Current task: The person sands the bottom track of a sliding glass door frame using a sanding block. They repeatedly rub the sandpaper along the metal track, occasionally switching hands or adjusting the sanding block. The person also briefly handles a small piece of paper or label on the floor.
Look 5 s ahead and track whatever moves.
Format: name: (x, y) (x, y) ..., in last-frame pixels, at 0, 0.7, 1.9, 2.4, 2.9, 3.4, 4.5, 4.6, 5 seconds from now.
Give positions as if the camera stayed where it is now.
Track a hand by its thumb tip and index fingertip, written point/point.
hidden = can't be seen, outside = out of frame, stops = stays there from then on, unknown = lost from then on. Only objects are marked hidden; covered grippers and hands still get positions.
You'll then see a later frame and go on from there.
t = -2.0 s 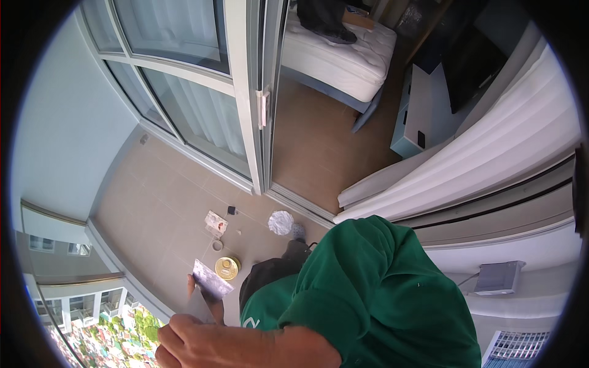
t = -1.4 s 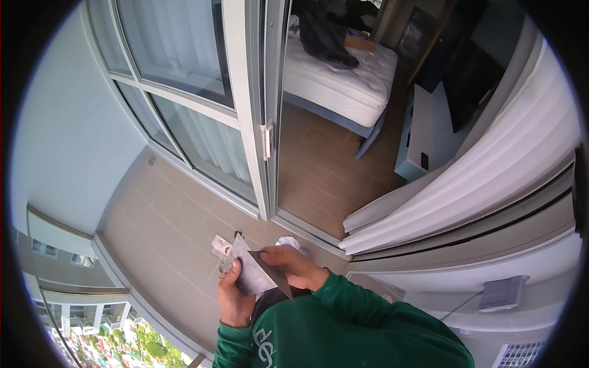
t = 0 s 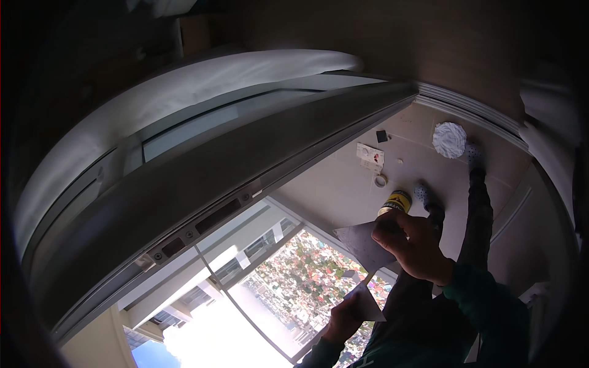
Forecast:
flat metal scraper blade: (366, 304) hidden hidden hidden (376, 171) (355, 199) hidden hidden (390, 216)
flat metal scraper blade: (365, 245) hidden (346, 241) (315, 242) (299, 190) (340, 159) (354, 145) (360, 141) (417, 147)
left hand: (367, 303)/(365, 297) (372, 302)/(366, 288) (414, 277)/(415, 274) (403, 260)/(405, 257) (380, 179)/(372, 171) (369, 196)/(366, 191) (406, 206)/(405, 204) (409, 207)/(409, 205) (392, 225)/(391, 221)
right hand: (375, 238)/(378, 233) (226, 288)/(188, 239) (346, 228)/(347, 211) (316, 225)/(300, 202) (292, 170)/(241, 170) (319, 154)/(272, 144) (329, 146)/(313, 142) (336, 144)/(322, 139) (405, 141)/(394, 133)

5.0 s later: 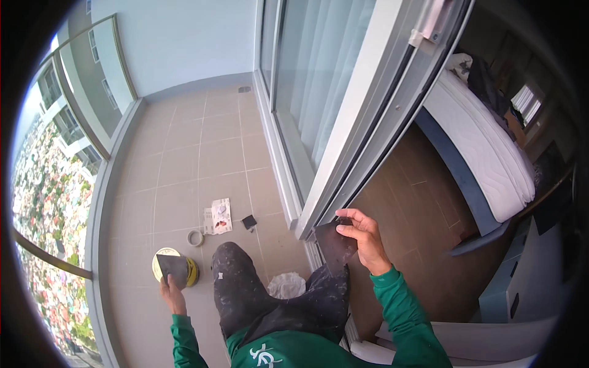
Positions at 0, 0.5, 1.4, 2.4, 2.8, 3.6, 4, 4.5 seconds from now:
flat metal scraper blade: (173, 270) (191, 240) (219, 254) (210, 237) (222, 237) (205, 248) (238, 247) (264, 251)
flat metal scraper blade: (335, 244) (268, 238) (223, 216) (231, 225) (231, 223) (268, 271) (282, 288) (285, 246)
round white rag: (287, 286) (287, 286) (287, 286) (287, 286) (287, 286) (287, 293) (265, 285) (269, 283)
left hand: (167, 277)/(167, 274) (180, 247)/(181, 247) (208, 241)/(206, 243) (206, 233)/(206, 234) (217, 233)/(218, 232) (194, 240)/(200, 242) (230, 242)/(233, 243) (254, 241)/(257, 248)
right hand: (338, 227)/(336, 214) (268, 234)/(267, 233) (224, 218)/(226, 217) (230, 219)/(231, 220) (230, 228)/(232, 223) (286, 281)/(296, 284) (281, 275)/(287, 277) (285, 250)/(283, 244)

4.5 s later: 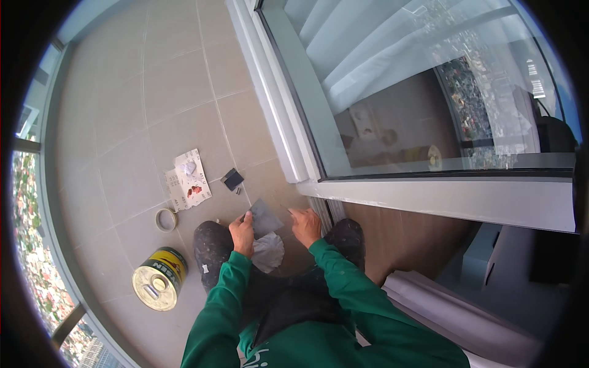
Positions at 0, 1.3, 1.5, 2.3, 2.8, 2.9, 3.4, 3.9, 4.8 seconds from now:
flat metal scraper blade: (263, 219) (269, 231) (260, 231) (188, 223) (198, 224) (198, 224) (194, 224) (182, 211) (173, 246)
flat metal scraper blade: (292, 213) (307, 238) (285, 232) (196, 173) (192, 174) (191, 178) (192, 177) (181, 204) (206, 194)
left hand: (248, 209)/(251, 213) (259, 220)/(263, 221) (240, 219)/(246, 220) (171, 211)/(177, 218) (180, 211)/(183, 215) (180, 212)/(184, 215) (175, 214)/(181, 215) (173, 209)/(178, 201) (151, 244)/(160, 239)
right hand: (293, 217)/(289, 209) (309, 225)/(309, 226) (291, 233)/(300, 230) (199, 173)/(203, 170) (197, 182)/(199, 180) (195, 188)/(197, 186) (198, 179)/(199, 174) (203, 217)/(182, 212) (209, 197)/(208, 189)

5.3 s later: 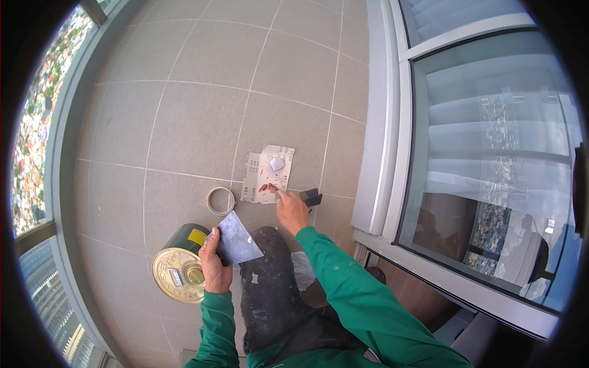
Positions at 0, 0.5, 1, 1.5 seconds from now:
flat metal scraper blade: (237, 240) (237, 241) (235, 237) (350, 323)
flat metal scraper blade: (277, 194) (278, 195) (283, 199) (411, 329)
left hand: (214, 229)/(222, 228) (215, 230)/(223, 228) (217, 230)/(224, 227) (336, 334)/(335, 323)
right hand: (280, 200)/(279, 192) (282, 201)/(281, 194) (288, 207)/(285, 198) (404, 339)/(414, 342)

